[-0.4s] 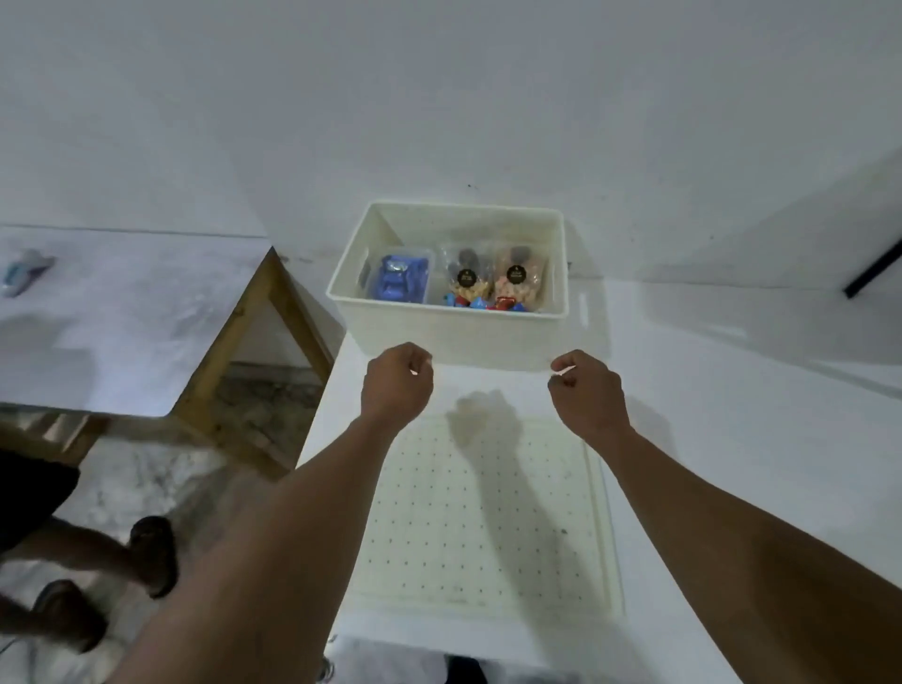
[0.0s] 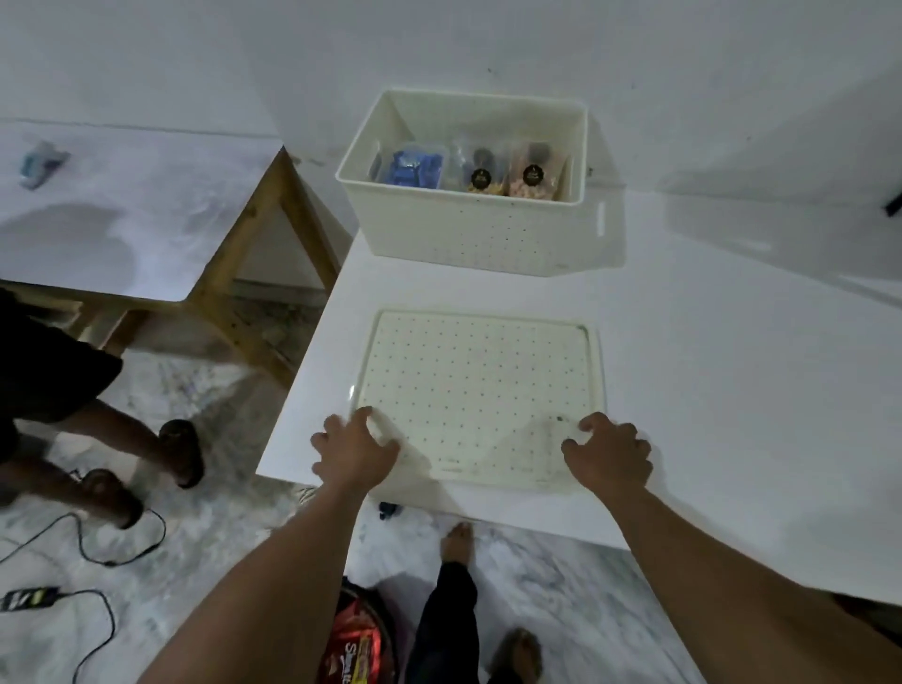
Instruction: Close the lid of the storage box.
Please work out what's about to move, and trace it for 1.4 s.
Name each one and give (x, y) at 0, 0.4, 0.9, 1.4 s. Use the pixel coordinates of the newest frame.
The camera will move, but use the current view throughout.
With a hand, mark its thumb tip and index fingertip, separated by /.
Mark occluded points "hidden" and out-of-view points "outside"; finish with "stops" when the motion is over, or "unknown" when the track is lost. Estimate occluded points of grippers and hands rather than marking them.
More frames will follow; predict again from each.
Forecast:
white perforated plastic lid: (476, 396) (472, 294) (470, 96) (466, 112)
left hand: (404, 439)/(374, 413) (369, 335)/(321, 301) (380, 130)/(343, 125) (407, 138)/(379, 132)
right hand: (569, 442)/(583, 428) (593, 351)/(611, 329) (580, 150)/(602, 133) (550, 166)/(576, 157)

